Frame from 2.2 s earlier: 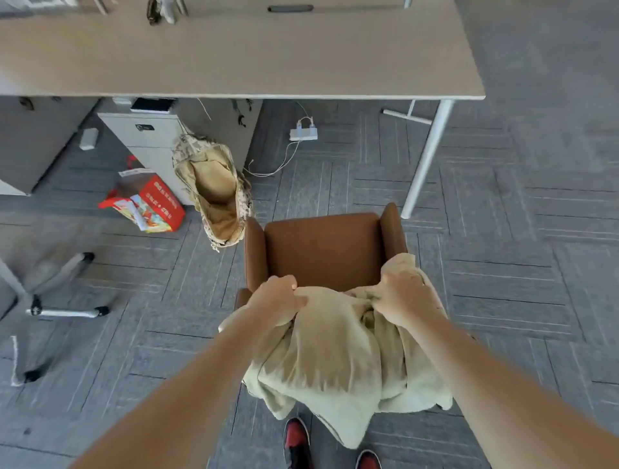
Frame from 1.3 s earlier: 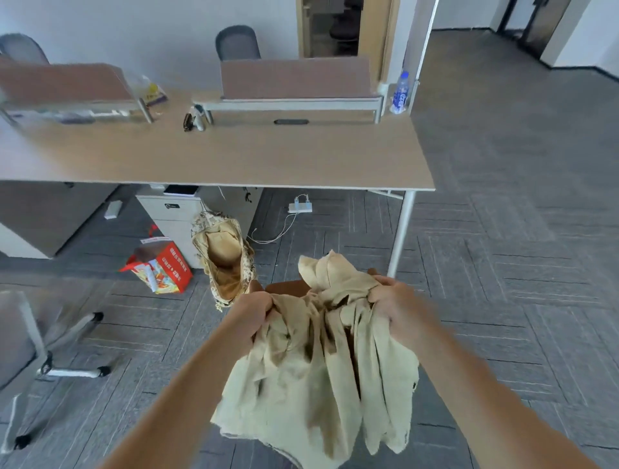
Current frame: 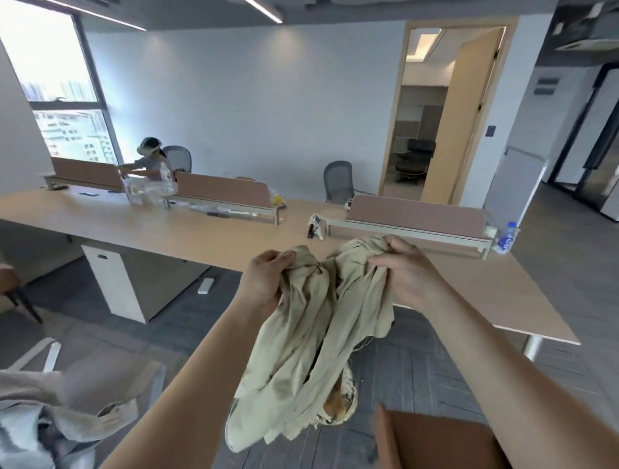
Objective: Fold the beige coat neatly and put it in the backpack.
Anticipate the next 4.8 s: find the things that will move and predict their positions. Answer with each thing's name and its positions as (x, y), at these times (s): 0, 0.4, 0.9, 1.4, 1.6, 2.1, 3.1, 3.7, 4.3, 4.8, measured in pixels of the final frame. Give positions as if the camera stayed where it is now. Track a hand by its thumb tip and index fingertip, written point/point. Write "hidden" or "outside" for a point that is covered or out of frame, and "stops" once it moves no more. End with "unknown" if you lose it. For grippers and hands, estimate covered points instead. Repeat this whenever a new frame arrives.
beige coat: (314, 334) (322, 278) (365, 209) (376, 200) (374, 197) (368, 189) (387, 248) (382, 264) (380, 257) (380, 225)
left hand: (294, 253)/(292, 264) (291, 222)/(291, 221) (347, 177)/(350, 177) (363, 176)/(366, 174) (362, 174)/(365, 173) (361, 164)/(363, 162) (367, 233)/(365, 236) (374, 242)/(370, 242) (366, 234)/(368, 232) (364, 213)/(362, 212)
right hand: (369, 264)/(369, 253) (344, 218)/(347, 214) (388, 172)/(390, 167) (394, 173)/(393, 169) (392, 171)/(389, 164) (393, 161)/(391, 157) (405, 243)/(408, 243) (402, 251)/(406, 251) (389, 248)/(387, 247) (394, 199)/(392, 201)

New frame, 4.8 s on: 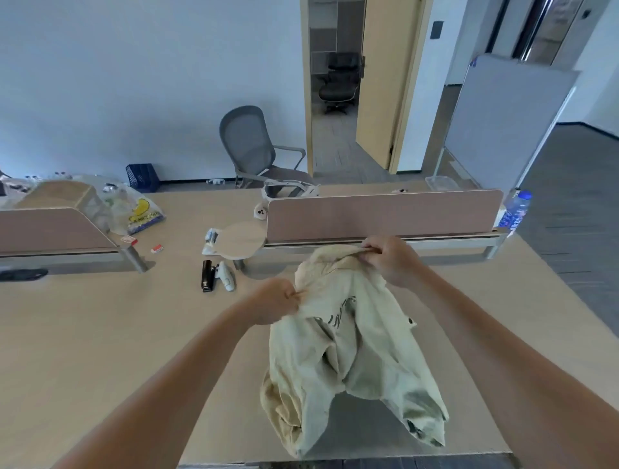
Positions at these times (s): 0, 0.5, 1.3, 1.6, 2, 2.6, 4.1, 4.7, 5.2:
beige coat: (343, 343) (321, 357) (303, 317) (295, 337) (286, 349) (254, 312) (316, 291) (317, 295) (329, 306)
left hand: (296, 307)/(291, 307) (310, 274)/(307, 270) (270, 223)/(257, 218) (285, 206)/(290, 237) (246, 230)/(251, 230) (222, 164)/(243, 173) (225, 206)/(223, 211) (220, 206)/(228, 196) (214, 215)/(222, 216)
right hand: (363, 255)/(360, 259) (340, 241)/(331, 248) (355, 195)/(359, 200) (309, 217)/(312, 217) (279, 261)/(271, 262) (261, 225)/(256, 225) (389, 145)/(396, 153) (405, 169)/(409, 184) (402, 188)/(422, 203)

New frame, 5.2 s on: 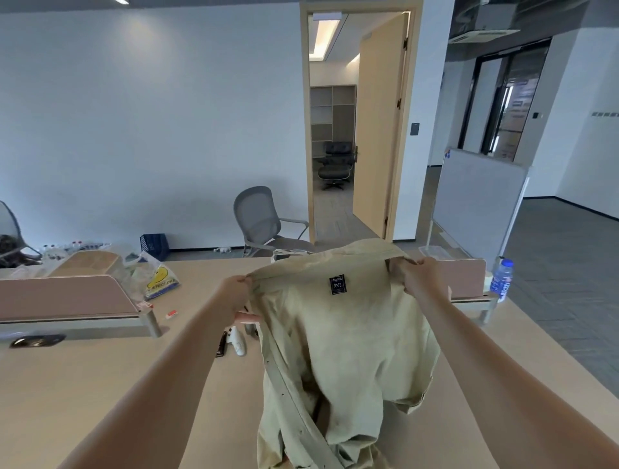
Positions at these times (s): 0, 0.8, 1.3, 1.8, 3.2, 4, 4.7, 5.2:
beige coat: (343, 358) (341, 360) (320, 342) (321, 383) (328, 353) (351, 361) (360, 380) (359, 395)
left hand: (249, 280)/(254, 281) (252, 285)/(255, 279) (213, 244)/(210, 231) (229, 264)/(231, 266) (217, 170)/(215, 173) (275, 226)/(272, 230) (305, 305)/(309, 308) (341, 326)/(343, 323)
right hand: (396, 260)/(412, 271) (397, 275)/(399, 255) (456, 243)/(454, 209) (487, 299)/(475, 272) (592, 193)/(571, 185) (471, 232)/(467, 227) (408, 309)/(405, 300) (406, 331)/(404, 331)

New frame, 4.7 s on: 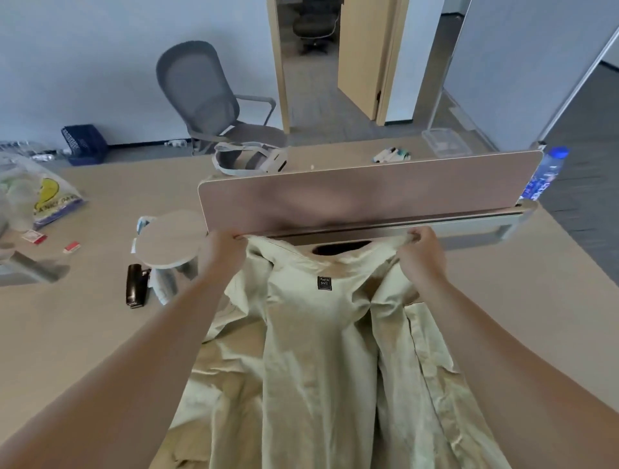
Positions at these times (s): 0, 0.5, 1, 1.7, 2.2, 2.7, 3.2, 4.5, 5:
beige coat: (324, 367) (321, 390) (322, 388) (342, 375) (325, 396) (308, 406) (306, 402) (254, 421) (224, 456)
left hand: (236, 246)/(241, 253) (296, 280)/(301, 273) (409, 368)/(411, 361) (455, 344)/(455, 340) (408, 347)/(401, 353) (313, 354)/(306, 350) (296, 370)/(297, 363) (110, 438)/(109, 446) (55, 436)/(46, 446)
right hand: (410, 246)/(406, 231) (404, 285)/(399, 283) (446, 422)/(448, 408) (496, 338)/(490, 344) (387, 454)/(393, 461) (384, 402)/(378, 391) (391, 355)/(398, 339) (161, 405)/(176, 391) (138, 390)/(137, 400)

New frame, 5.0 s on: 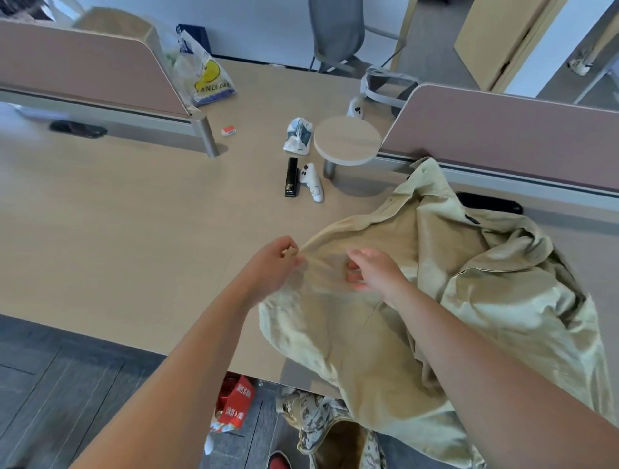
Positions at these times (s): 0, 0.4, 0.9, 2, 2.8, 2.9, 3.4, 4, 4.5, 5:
beige coat: (435, 314) (464, 324) (464, 332) (470, 330) (461, 298) (464, 295) (476, 297) (497, 315) (480, 322) (457, 324)
left hand: (302, 256)/(299, 260) (325, 263)/(313, 266) (383, 349)/(368, 347) (434, 271)/(436, 272) (424, 219)/(419, 216) (433, 209)/(431, 209) (472, 203)/(463, 211) (471, 194)/(462, 200) (428, 221)/(428, 220) (434, 256)/(425, 239)
right hand: (348, 249)/(344, 257) (345, 236)/(337, 257) (376, 300)/(379, 302) (509, 307)/(510, 311) (522, 246)/(522, 243) (523, 244)/(520, 240) (534, 238)/(531, 234) (582, 232)/(574, 236) (579, 263)/(575, 260) (529, 261)/(528, 244)

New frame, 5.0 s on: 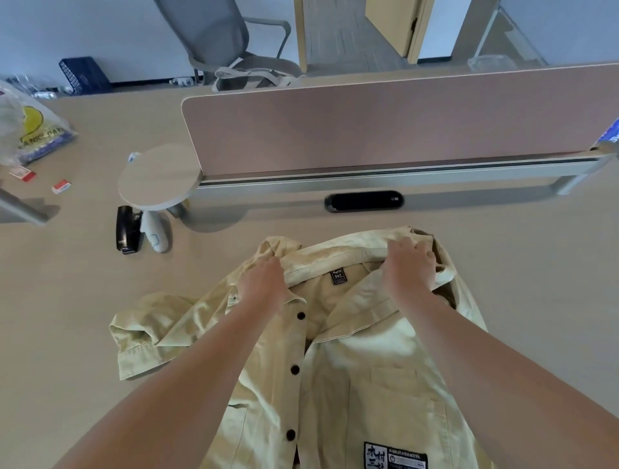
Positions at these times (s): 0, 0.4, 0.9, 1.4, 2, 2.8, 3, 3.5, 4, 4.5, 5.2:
beige coat: (324, 372) (316, 367) (329, 344) (333, 353) (342, 310) (325, 330) (327, 323) (327, 315) (323, 313) (306, 368) (301, 389)
left hand: (289, 291)/(277, 273) (259, 265)/(268, 270) (240, 203)/(249, 209) (262, 197)/(258, 208) (298, 183)/(302, 186) (306, 242)/(316, 218) (311, 220)/(321, 200) (308, 218)/(316, 214) (303, 219)/(299, 204) (276, 288)/(287, 284) outside
right hand: (395, 272)/(394, 248) (407, 262)/(402, 254) (430, 209)/(418, 197) (425, 215)/(427, 224) (392, 196)/(385, 197) (346, 261)/(346, 257) (330, 239)/(326, 245) (347, 220)/(334, 218) (341, 211)/(342, 209) (326, 266)/(325, 258) outside

